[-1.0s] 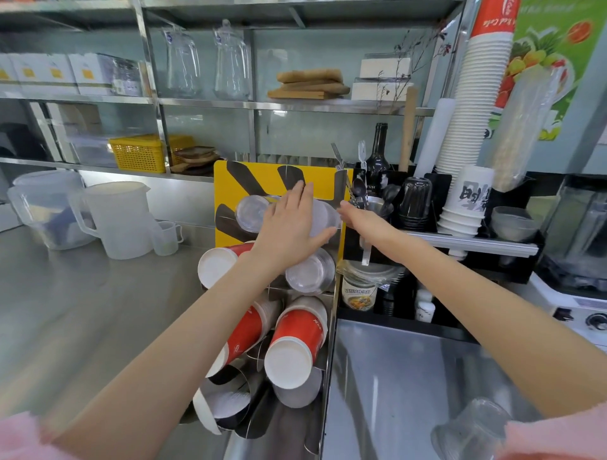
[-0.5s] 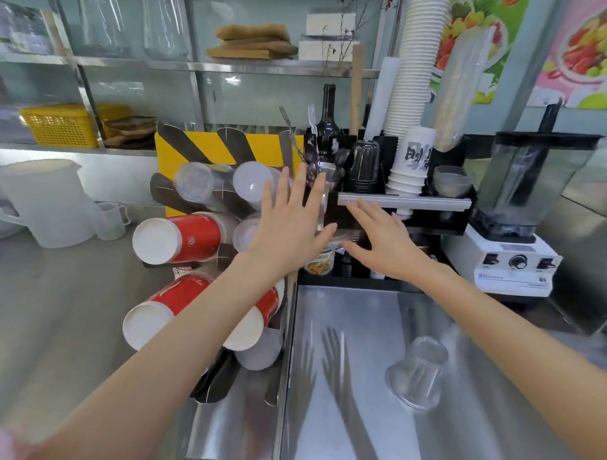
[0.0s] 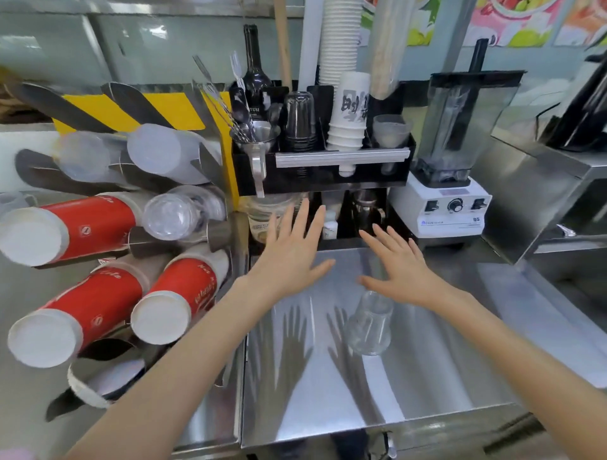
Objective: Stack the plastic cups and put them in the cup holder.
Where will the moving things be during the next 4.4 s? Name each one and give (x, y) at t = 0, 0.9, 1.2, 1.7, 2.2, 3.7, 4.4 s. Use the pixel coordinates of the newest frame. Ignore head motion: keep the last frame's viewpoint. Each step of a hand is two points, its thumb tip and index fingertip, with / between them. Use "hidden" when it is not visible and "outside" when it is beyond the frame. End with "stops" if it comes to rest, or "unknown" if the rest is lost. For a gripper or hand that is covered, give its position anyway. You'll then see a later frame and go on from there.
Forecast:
clear plastic cup: (370, 322) (374, 321) (372, 320) (371, 320) (345, 293) (150, 206) (166, 219)
left hand: (333, 254)/(320, 200) (374, 346)/(344, 302) (372, 342)/(352, 320) (368, 343)/(352, 316) (343, 319)/(326, 289) (158, 238)/(134, 205) (167, 236)/(149, 192)
right hand: (355, 276)/(360, 226) (374, 336)/(377, 298) (370, 337)/(372, 304) (369, 333)/(374, 308) (345, 315)/(350, 284) (162, 237)/(165, 176) (181, 246)/(180, 192)

